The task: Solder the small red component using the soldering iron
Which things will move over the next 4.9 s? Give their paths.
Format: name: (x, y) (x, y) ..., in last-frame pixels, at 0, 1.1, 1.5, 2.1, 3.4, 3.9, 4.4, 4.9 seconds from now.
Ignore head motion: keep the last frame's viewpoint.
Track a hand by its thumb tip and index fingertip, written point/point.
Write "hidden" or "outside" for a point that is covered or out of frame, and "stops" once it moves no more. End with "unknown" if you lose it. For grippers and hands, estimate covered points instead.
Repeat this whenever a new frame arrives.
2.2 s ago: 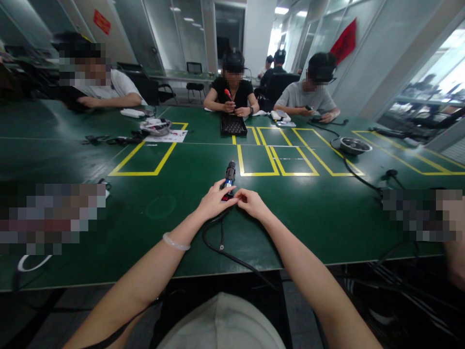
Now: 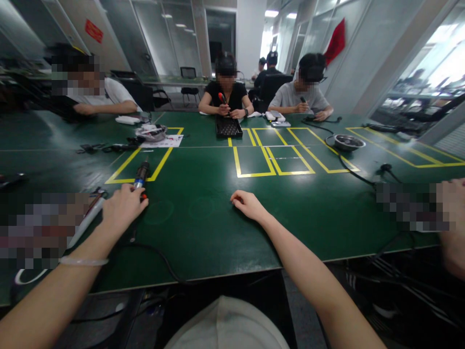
small red component: (144, 197) (220, 191) (227, 199) stops
left hand: (151, 199)/(145, 191) (223, 194)/(221, 189) (225, 199)/(228, 196) (226, 202)/(229, 196) (228, 202)/(230, 202) (228, 203)/(229, 199) stops

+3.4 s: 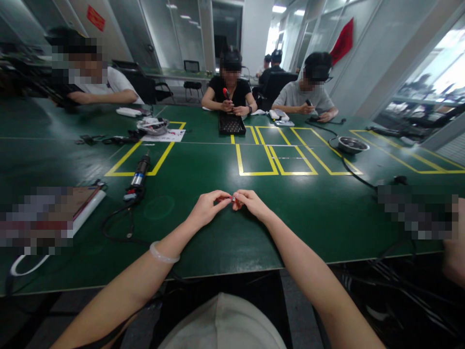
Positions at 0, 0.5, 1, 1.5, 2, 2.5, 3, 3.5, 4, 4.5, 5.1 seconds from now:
black corded soldering iron with blue label: (138, 178) (138, 178) (138, 178) (138, 178) (138, 178) (139, 175) (151, 180) (221, 180) (226, 182) stops
left hand: (230, 200)/(232, 200) (230, 201)/(231, 197) (229, 201)/(230, 195) (228, 202)/(230, 195) (222, 192)/(225, 189) (159, 187)/(147, 175) (165, 196)/(154, 184) (224, 203)/(225, 183) (225, 206)/(227, 185) (227, 206)/(228, 186) (231, 205)/(230, 186)
right hand: (232, 193)/(233, 203) (230, 200)/(233, 197) (231, 200)/(233, 197) (230, 202)/(232, 198) (231, 203)/(232, 197) (231, 203)/(232, 197) (230, 204)/(230, 199) (233, 202)/(234, 197) stops

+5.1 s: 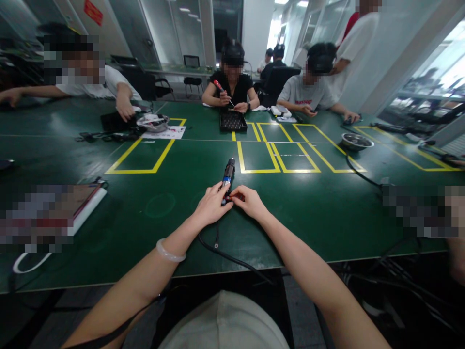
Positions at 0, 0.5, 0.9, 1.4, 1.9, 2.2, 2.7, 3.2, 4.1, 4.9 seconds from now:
black corded soldering iron with blue label: (227, 180) (227, 179) (227, 178) (202, 176) (159, 172) (150, 172) stops
small red component: (228, 198) (228, 198) (227, 198) hidden hidden hidden (149, 187) (217, 184) (231, 196) (230, 195)
left hand: (232, 203)/(231, 184) (233, 198)/(234, 187) (231, 199)/(232, 188) (206, 197)/(206, 186) (167, 188)/(165, 179) (156, 188)/(153, 179) (155, 187)/(146, 185) (220, 188)/(222, 183) (233, 199)/(230, 196) (224, 192)/(224, 188)

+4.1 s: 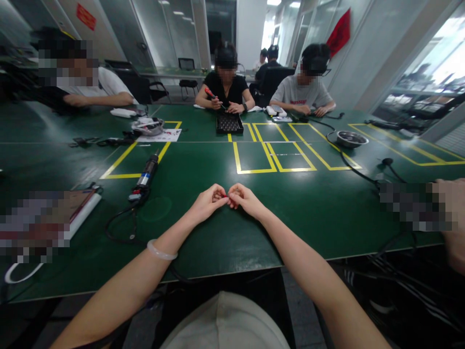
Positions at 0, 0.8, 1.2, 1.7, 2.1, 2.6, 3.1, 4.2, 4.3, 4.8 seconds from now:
black corded soldering iron with blue label: (145, 177) (145, 177) (145, 177) (149, 179) (196, 180) (222, 182) stops
left hand: (229, 200)/(226, 197) (219, 193)/(219, 189) (158, 191)/(150, 180) (160, 195)/(151, 179) (203, 202)/(201, 181) (222, 207)/(222, 183) (224, 205)/(225, 183) (228, 200)/(221, 185) (227, 200)/(220, 189) (224, 200)/(213, 192)
right hand: (229, 194)/(230, 195) (229, 199)/(230, 195) (228, 200)/(229, 196) (227, 202)/(228, 197) (229, 201)/(230, 197) (230, 202)/(231, 199) (228, 204)/(228, 201) (231, 200)/(225, 199) stops

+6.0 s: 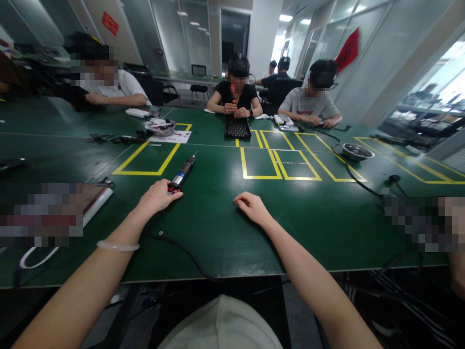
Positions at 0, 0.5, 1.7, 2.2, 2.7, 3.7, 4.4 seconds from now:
black corded soldering iron with blue label: (180, 175) (154, 172) (155, 174) (155, 174) (155, 174) (155, 174) (162, 173)
small red component: (173, 191) (149, 188) (230, 190) (237, 195) (236, 197) (234, 198) (233, 200)
left hand: (183, 193)/(171, 184) (158, 187)/(144, 181) (228, 194)/(230, 191) (236, 199)/(241, 196) (235, 200)/(238, 191) (134, 221)/(141, 218) (169, 189)/(164, 175)
right hand: (239, 202)/(234, 202) (238, 202)/(234, 203) (238, 199)/(235, 202) (240, 192)/(237, 203) (236, 199)/(237, 197) stops

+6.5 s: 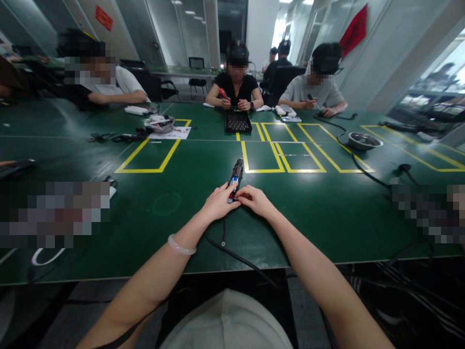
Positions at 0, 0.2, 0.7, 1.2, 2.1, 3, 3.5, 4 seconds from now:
black corded soldering iron with blue label: (235, 180) (235, 180) (236, 180) (236, 179) (188, 171) (148, 169) (150, 172) (150, 172)
small red component: (234, 199) (232, 200) (233, 197) (233, 196) (185, 185) (154, 184) (215, 184) (239, 195)
left hand: (239, 202)/(238, 183) (240, 203)/(238, 182) (241, 200)/(240, 185) (239, 200)/(239, 185) (194, 188)/(190, 174) (159, 184)/(149, 181) (215, 188)/(216, 185) (238, 199)/(241, 195)

